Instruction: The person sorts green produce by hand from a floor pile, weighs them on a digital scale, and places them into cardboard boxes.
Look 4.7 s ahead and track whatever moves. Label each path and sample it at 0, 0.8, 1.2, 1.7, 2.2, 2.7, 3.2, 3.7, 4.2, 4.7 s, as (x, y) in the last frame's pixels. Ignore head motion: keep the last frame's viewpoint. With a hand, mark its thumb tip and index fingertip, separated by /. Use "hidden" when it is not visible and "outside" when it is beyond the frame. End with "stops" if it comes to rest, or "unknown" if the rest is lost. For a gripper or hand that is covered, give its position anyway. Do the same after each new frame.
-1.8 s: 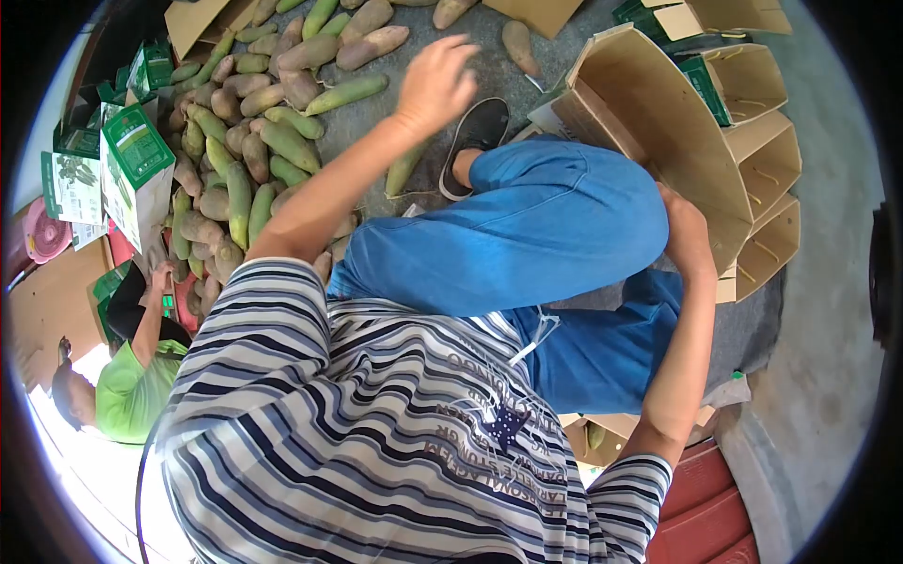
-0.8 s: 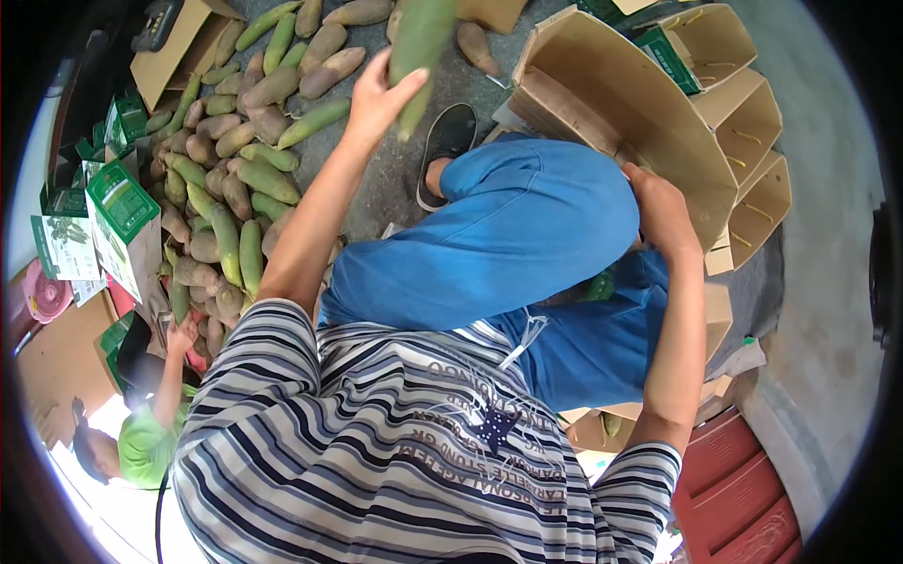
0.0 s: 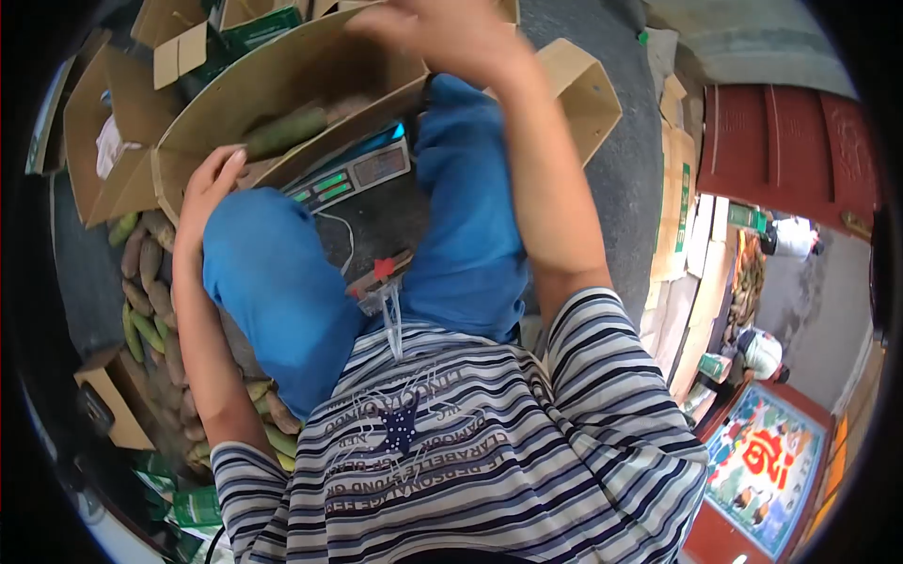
large open cardboard box: (289, 106) (292, 106) (291, 109) (287, 115) (253, 123) (276, 121) (274, 112) (278, 109) (290, 107) (290, 107)
green-printed carton with yellow handles: (576, 99) (575, 107) (564, 7) (525, 22) stops
light green radish: hidden hidden hidden hidden (206, 316) (237, 287) (229, 299) (155, 261) (282, 140) (279, 143)
left hand: (241, 155)/(244, 152) (224, 157)/(214, 150) (222, 159)/(214, 150) (226, 163)/(215, 152) (181, 288)/(165, 278) (231, 318)/(215, 307) (241, 326)/(225, 331) (164, 313)/(150, 302) (227, 169)/(216, 142) (226, 172)/(223, 158)
right hand: (388, 24)/(387, 10) (556, 120)/(557, 123) (542, 33)/(552, 32) (507, 17)/(508, 3) (298, 164)/(262, 151) (308, 158)/(297, 146) (305, 157)/(298, 151) (319, 143)/(311, 143) (313, 150)/(315, 151) (563, 148)/(594, 127)

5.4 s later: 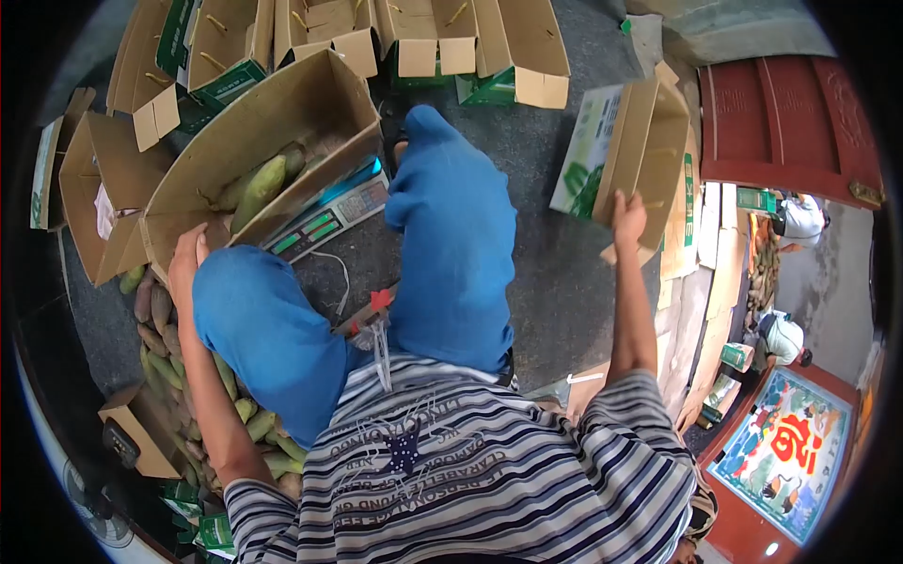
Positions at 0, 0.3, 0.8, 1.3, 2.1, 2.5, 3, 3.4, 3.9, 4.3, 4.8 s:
large open cardboard box: (261, 158) (261, 158) (261, 158) (261, 158) (260, 167) (266, 162) (277, 147) (271, 145) (270, 161) (281, 130) (274, 148)
green-printed carton with yellow handles: (625, 158) (613, 54) (569, 42) (532, 59) stops
muddy brown radish: (270, 341) (270, 341) (270, 341) (270, 341) (187, 347) (271, 122) (318, 128) stops
long green radish with root tail: (283, 366) (283, 366) (283, 366) (283, 366) (283, 366) (283, 366) (283, 366) (307, 350) (184, 354) (205, 194) (246, 167)
left hand: (202, 235)/(203, 224) (199, 235)/(203, 227) (202, 241)/(203, 226) (244, 352)/(228, 333) (189, 348)/(172, 356) (188, 195)/(179, 182) (236, 348)/(224, 341) (299, 368)/(292, 354) (201, 374)/(182, 372) (149, 279)/(115, 264) (307, 378)/(296, 367)
right hand: (619, 189)/(628, 195) (601, 87)/(612, 84) (567, 44)/(566, 30) (251, 243)/(206, 222) (302, 192)/(291, 193) (301, 194)/(295, 193) (295, 192)/(287, 193) (296, 190)/(285, 191) (299, 186)/(294, 186) (303, 183)/(301, 181) (301, 186)/(287, 187)

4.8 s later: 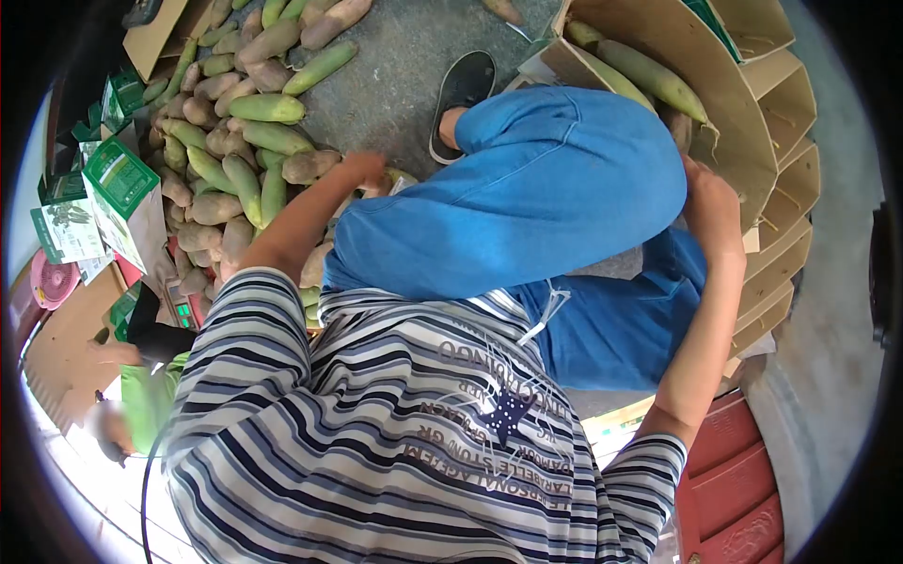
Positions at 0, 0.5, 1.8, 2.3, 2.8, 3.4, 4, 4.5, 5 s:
large open cardboard box: (670, 99) (667, 83) (691, 110) (682, 102) (720, 100) (753, 157) (738, 200) (726, 188) (761, 161)
muddy brown and green radish: (375, 185) (379, 186) outside (616, 87) (616, 87) (616, 87) (616, 87) hidden hidden
slender green radish with root tail: (365, 177) (365, 177) (365, 177) (369, 115) (382, 91) (770, 198) (573, 55) stops
left hand: (380, 174)/(385, 154) (380, 202)/(393, 170) outside (384, 98)/(376, 74) (388, 102)/(375, 84) (718, 124)/(742, 97) (654, 164)/(679, 128) (640, 156)/(647, 130) (632, 148)/(632, 146)
right hand: (688, 183)/(678, 158) (687, 180)/(681, 161) (690, 181)/(686, 173) (686, 183)/(681, 170) (692, 192)/(697, 173) (676, 187)/(672, 184) (707, 208)/(712, 209) (714, 199)/(714, 205) (774, 129)/(789, 108)

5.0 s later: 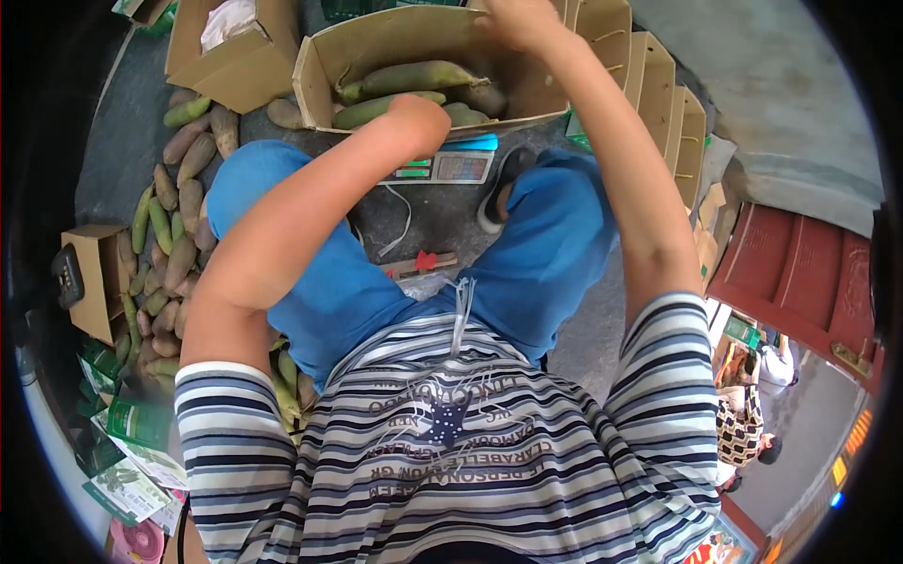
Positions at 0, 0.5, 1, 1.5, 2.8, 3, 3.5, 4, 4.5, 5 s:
large open cardboard box: (430, 68) (433, 76) (606, 257) (593, 370) (599, 365) stops
green-printed carton with yellow handles: (687, 148) (687, 148) (687, 148) (687, 148) (661, 224) (624, 261) (622, 268) (751, 140) (422, 88) (421, 79)
left hand: (416, 142)/(419, 139) (440, 125)/(438, 119) (574, 265)/(571, 262) (617, 230)/(640, 217) (636, 224)/(653, 205) (519, 109)/(512, 78) (359, 220)/(346, 173) (265, 205)/(244, 181) (251, 210)/(232, 186) (257, 209)/(238, 185)
right hand: (482, 17)/outside (474, 47)/(479, 38) (620, 282)/(619, 286) (585, 402)/(580, 410) (629, 251)/(628, 254) (589, 293)/(599, 284) (627, 268)/(625, 274) (722, 213)/(727, 202) (447, 117)/(447, 102) unknown

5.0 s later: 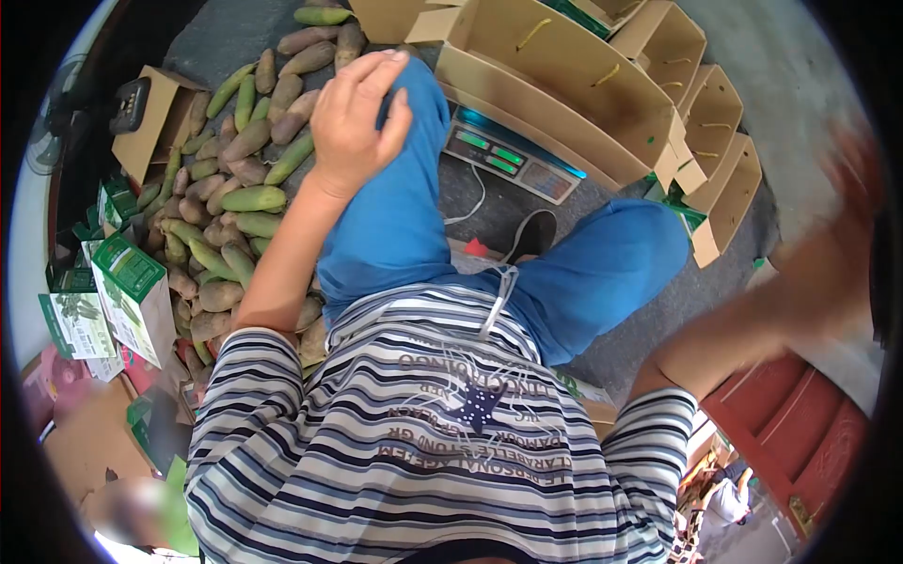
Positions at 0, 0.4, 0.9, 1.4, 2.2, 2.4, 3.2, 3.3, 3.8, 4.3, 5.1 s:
green-printed carton with yellow handles: (557, 92) (557, 92) (557, 92) (557, 92) (552, 72) (553, 69) (553, 74) (556, 73) (555, 74) (590, 92) (548, 65)
short dark green radish: hidden hidden hidden (239, 263) (261, 186) (301, 86) hidden hidden hidden hidden hidden
green radish: hidden hidden hidden (264, 225) (264, 225) (264, 225) (264, 225) (264, 225) (274, 261) (566, 43) hidden
left hand: (397, 92)/(401, 58) (388, 115)/(390, 83) (302, 167)/(292, 144) (254, 274)/(235, 274) (276, 207)/(255, 195) (327, 115)/(295, 93) (294, 203)/(280, 192) (287, 255)/(267, 245) (286, 251)/(282, 256) (537, 51)/(548, 8) (291, 219)/(276, 222)

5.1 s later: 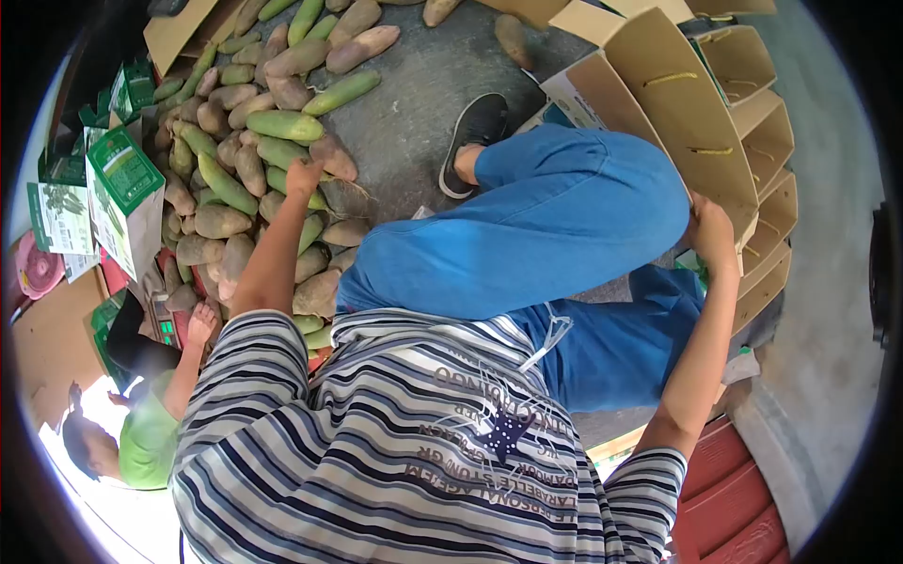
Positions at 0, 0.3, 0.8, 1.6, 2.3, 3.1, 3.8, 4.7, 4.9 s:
green-printed carton with yellow handles: (670, 120) (665, 114) (664, 112) (679, 132) (671, 115) (674, 143) (691, 146) stops
stubby reddish-brown radish: (333, 157) (335, 158) (348, 156) outside (648, 99) (658, 151) hidden hidden hidden
plump light green radish: (285, 125) (285, 125) (285, 125) (285, 125) (282, 122) (379, 77) (717, 196) (722, 216) (718, 206)
left hand: (322, 160)/(303, 157) (332, 147)/(309, 144) (349, 141)/(312, 148) (596, 30)/outside (326, 123)/(323, 104) (384, 74)/(360, 54) (682, 139)/(686, 106) (732, 266)/(759, 247) (712, 266)/(741, 254)
right hand: (680, 214)/(684, 193) (683, 214)/(686, 193) (683, 214)/(685, 193) (688, 213)/(682, 205) (684, 217)/(683, 197) (684, 211)/(677, 203) (682, 212)/(676, 204) (682, 193)/(676, 185) (677, 192)/(673, 185)

